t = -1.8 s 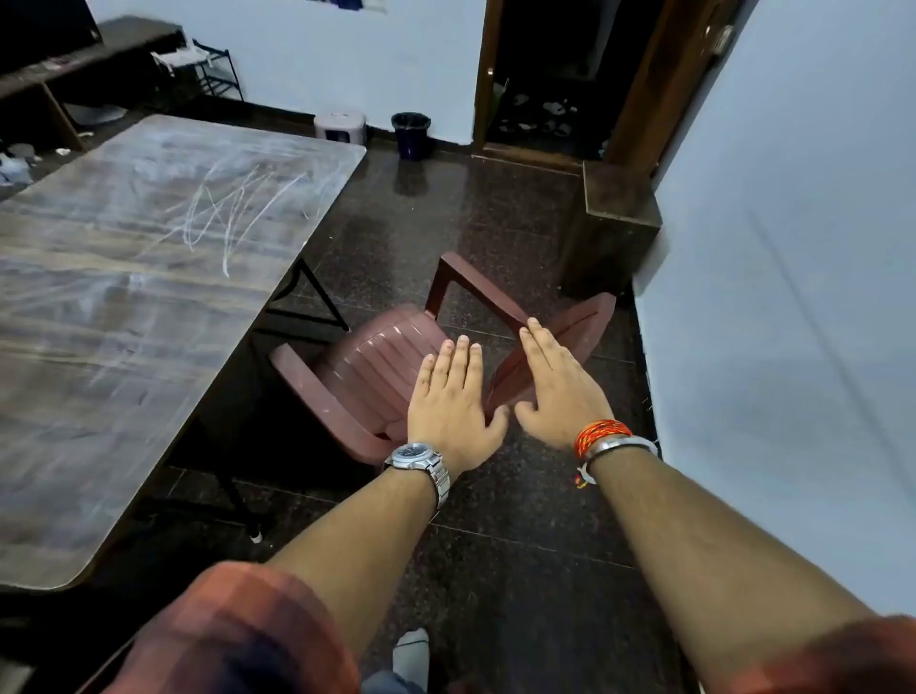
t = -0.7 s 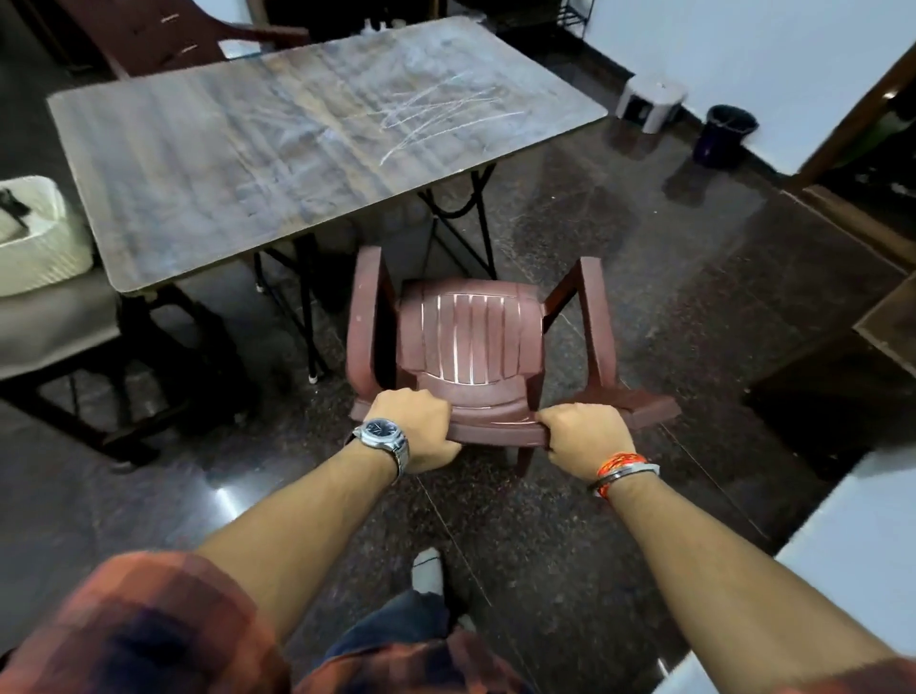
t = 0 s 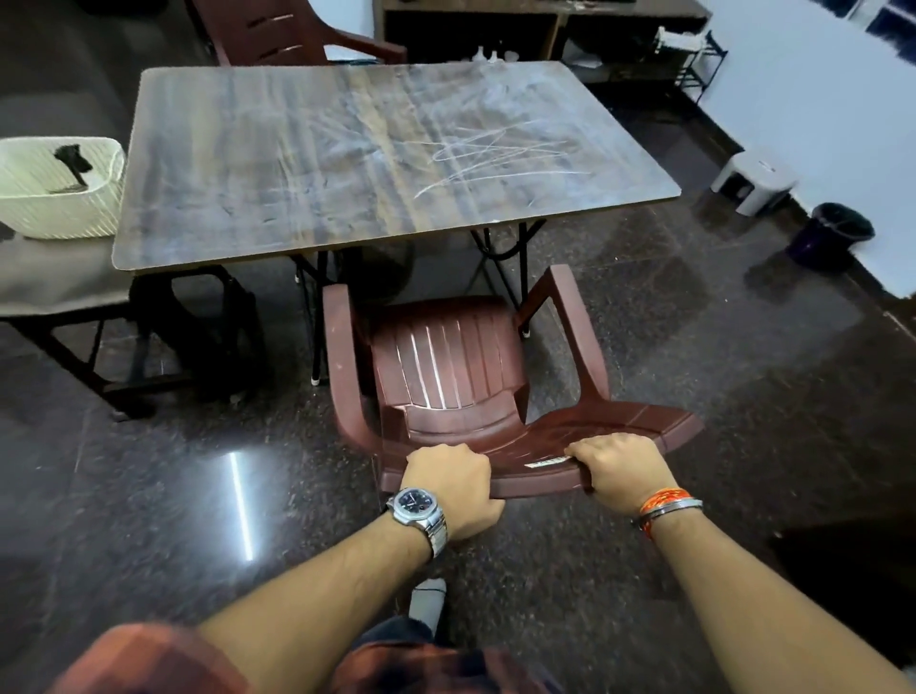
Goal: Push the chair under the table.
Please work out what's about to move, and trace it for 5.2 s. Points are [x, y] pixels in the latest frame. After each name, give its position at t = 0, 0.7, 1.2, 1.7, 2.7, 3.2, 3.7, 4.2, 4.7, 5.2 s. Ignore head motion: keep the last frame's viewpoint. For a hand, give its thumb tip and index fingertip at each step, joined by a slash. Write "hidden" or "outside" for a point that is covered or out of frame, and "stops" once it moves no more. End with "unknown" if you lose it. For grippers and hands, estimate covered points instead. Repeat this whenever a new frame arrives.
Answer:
maroon plastic armchair: [458, 393] [496, 329] [485, 308] [474, 287] stops
left hand: [499, 491]/[468, 483] [525, 381]/[496, 377] [475, 353]/[455, 349] [586, 283]/[544, 289] [700, 92]/[679, 71] [664, 35]/[642, 21] outside outside outside outside
right hand: [581, 471]/[565, 451] [591, 355]/[587, 352] [556, 334]/[554, 332] [581, 291]/[570, 269] [723, 87]/[730, 69] [674, 35]/[675, 20] outside outside outside outside

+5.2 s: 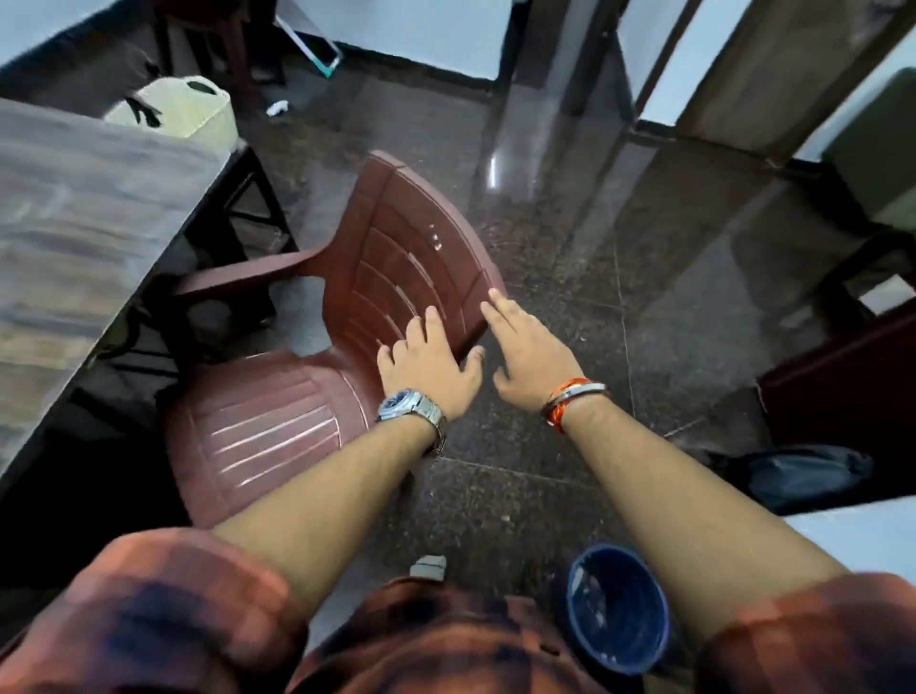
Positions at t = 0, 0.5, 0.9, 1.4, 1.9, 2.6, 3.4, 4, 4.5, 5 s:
maroon plastic armchair: [336, 358] [336, 358] [359, 358] [351, 404] [313, 436] [239, 470] [187, 456] [187, 445] [177, 428] [177, 428]
left hand: [477, 347]/[427, 307] [510, 243]/[435, 229] [470, 272]/[442, 264] [481, 391]/[466, 384] [425, 464]/[405, 443] [304, 550]/[295, 518] [231, 510]/[226, 490] [265, 476]/[237, 475] [255, 320]/[224, 351] [227, 149]/[169, 131]
right hand: [502, 366]/[487, 301] [486, 223]/[421, 204] [442, 231]/[425, 248] [480, 324]/[465, 322] [441, 385]/[423, 385] [348, 451]/[328, 448] [289, 409]/[268, 404] [293, 405]/[271, 396] [274, 313]/[249, 301] [250, 134]/[231, 102]

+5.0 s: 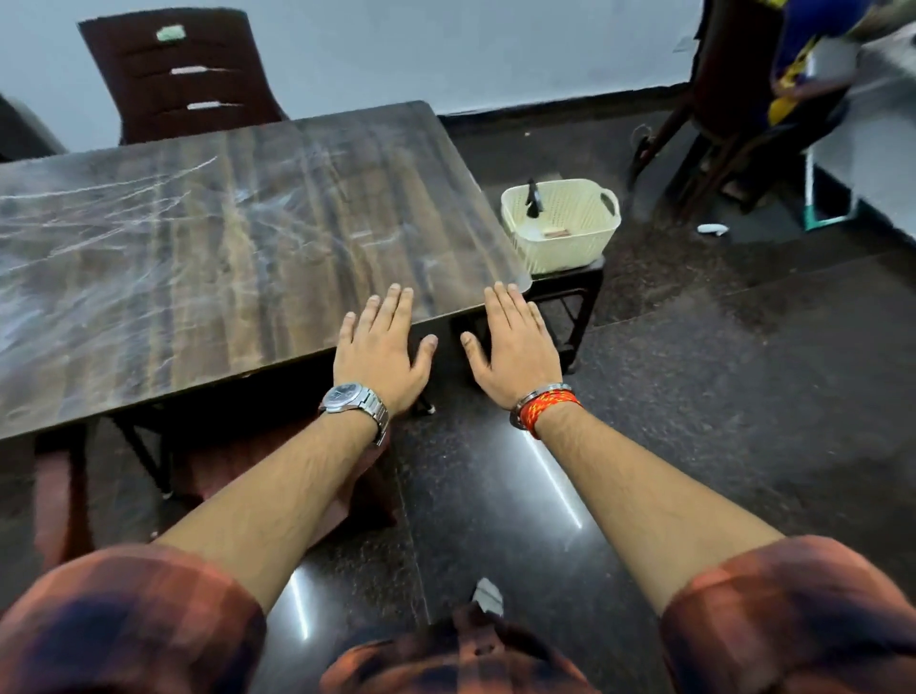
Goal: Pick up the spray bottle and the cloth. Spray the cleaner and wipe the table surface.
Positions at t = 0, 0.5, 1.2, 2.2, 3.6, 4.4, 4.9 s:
white spray bottle with black trigger: [532, 215] [532, 215] [532, 215] [532, 221] [466, 221] [379, 261] [370, 225]
red checkered cloth: [557, 232] [557, 232] [557, 232] [555, 236] [530, 143] [466, 185] [449, 177]
left hand: [429, 334]/[403, 285] [541, 231]/[519, 195] [562, 180]/[532, 162] [539, 225]/[514, 201] [445, 147]/[450, 174] [366, 187]/[370, 207] [357, 152]/[363, 169]
right hand: [470, 334]/[493, 290] [569, 232]/[591, 201] [588, 175]/[595, 158] [565, 248]/[556, 251] [522, 117]/[523, 96] [470, 167]/[469, 142] [447, 162]/[446, 133]

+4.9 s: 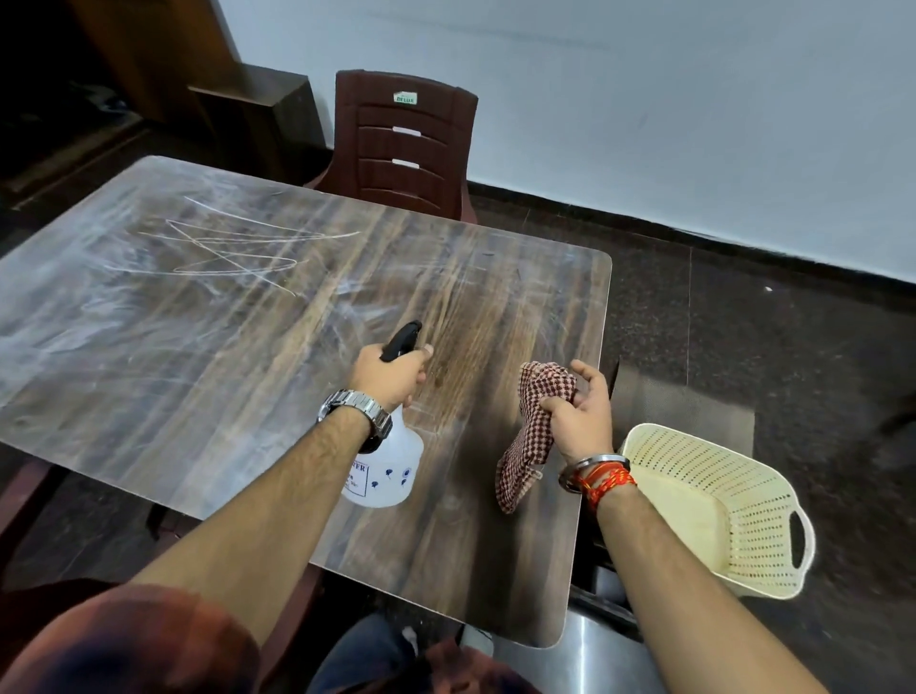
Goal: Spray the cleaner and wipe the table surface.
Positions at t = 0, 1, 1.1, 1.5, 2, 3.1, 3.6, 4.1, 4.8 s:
white spray bottle with black trigger: [384, 444] [345, 414] [340, 408] [354, 366] [405, 331] [368, 332] [356, 336] [337, 407] [293, 514]
red checkered cloth: [535, 422] [475, 361] [481, 364] [420, 313] [579, 270] [553, 256] [453, 306] [551, 346] [537, 456]
left hand: [425, 345]/[421, 368] [390, 332]/[388, 351] [384, 331]/[381, 346] [393, 295]/[392, 310] [445, 263]/[431, 279] [395, 261]/[391, 279] [398, 272]/[386, 286] [396, 339]/[386, 351] [365, 429]/[354, 439]
right hand: [545, 401]/[567, 363] [475, 358]/[489, 346] [460, 370]/[472, 353] [395, 325]/[398, 316] [564, 266]/[583, 264] [524, 245]/[541, 236] [419, 312]/[425, 298] [515, 335]/[536, 322] [499, 435]/[528, 419]

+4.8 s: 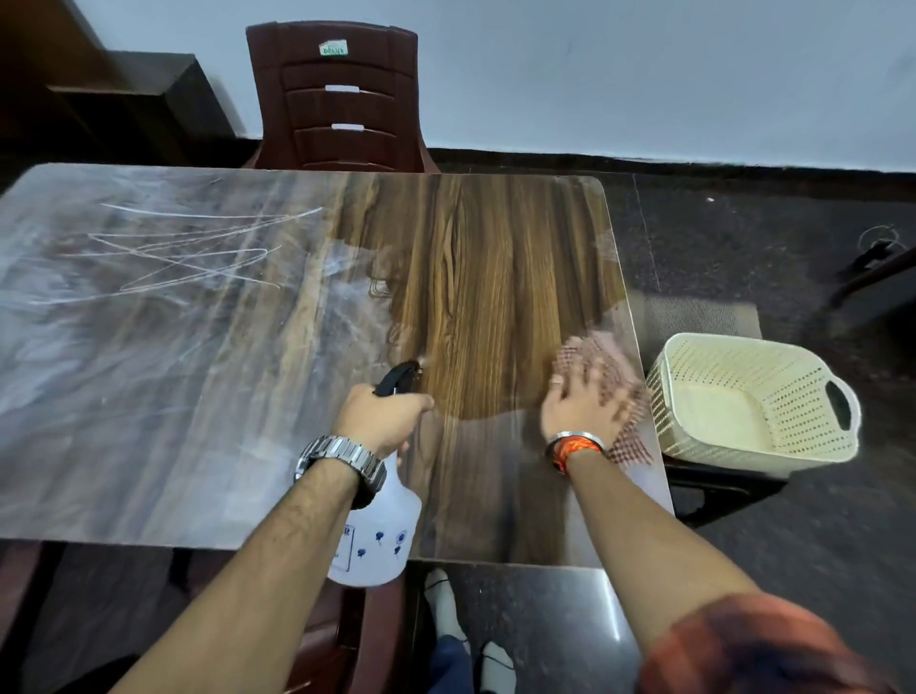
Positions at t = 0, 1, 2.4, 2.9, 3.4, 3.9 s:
white spray bottle with black trigger: [376, 512] [316, 568] [282, 452] [311, 547] [384, 617] [439, 545]
red checkered cloth: [601, 386] [522, 430] [342, 327] [402, 478] [570, 500] [590, 414]
left hand: [427, 401]/[416, 416] [374, 448]/[360, 464] [281, 357]/[270, 355] [336, 424]/[337, 437] [459, 499]/[435, 513] [502, 437]/[479, 444]
right hand: [557, 376]/[578, 354] [484, 425]/[511, 401] [325, 358]/[310, 343] [362, 519]/[355, 486] [527, 500]/[545, 466] [558, 424]/[564, 393]

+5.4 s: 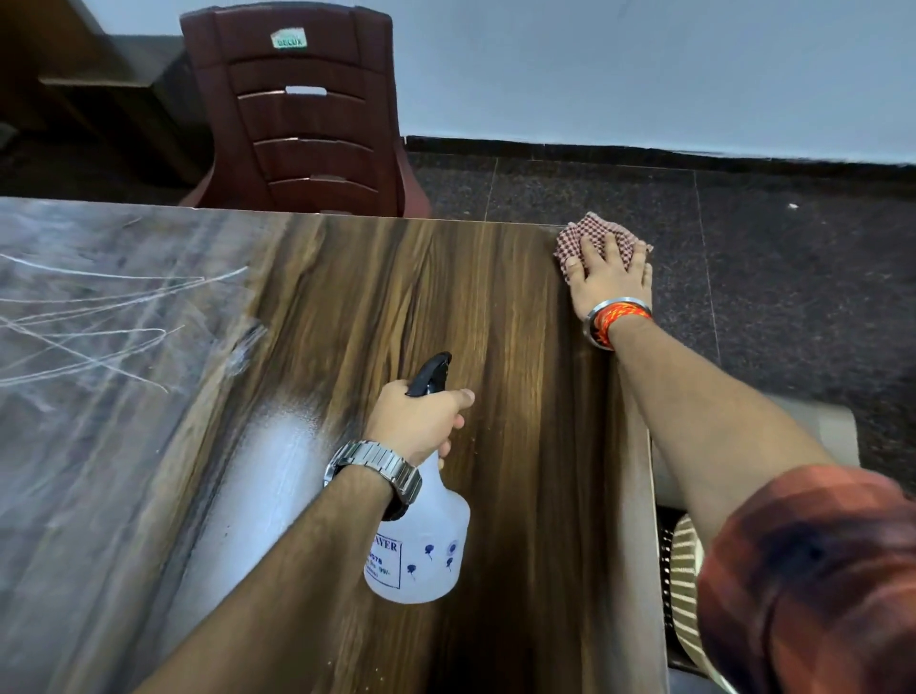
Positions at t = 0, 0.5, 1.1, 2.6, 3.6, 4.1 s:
white spray bottle with black trigger: [419, 522] [303, 646] outside outside outside outside
red checkered cloth: [601, 248] [461, 351] outside outside outside outside
left hand: [465, 389]/[455, 396] [344, 490]/[342, 500] outside outside outside outside
right hand: [573, 261]/[587, 241] [418, 381]/[414, 346] outside/[224, 690] outside/[106, 693] outside outside

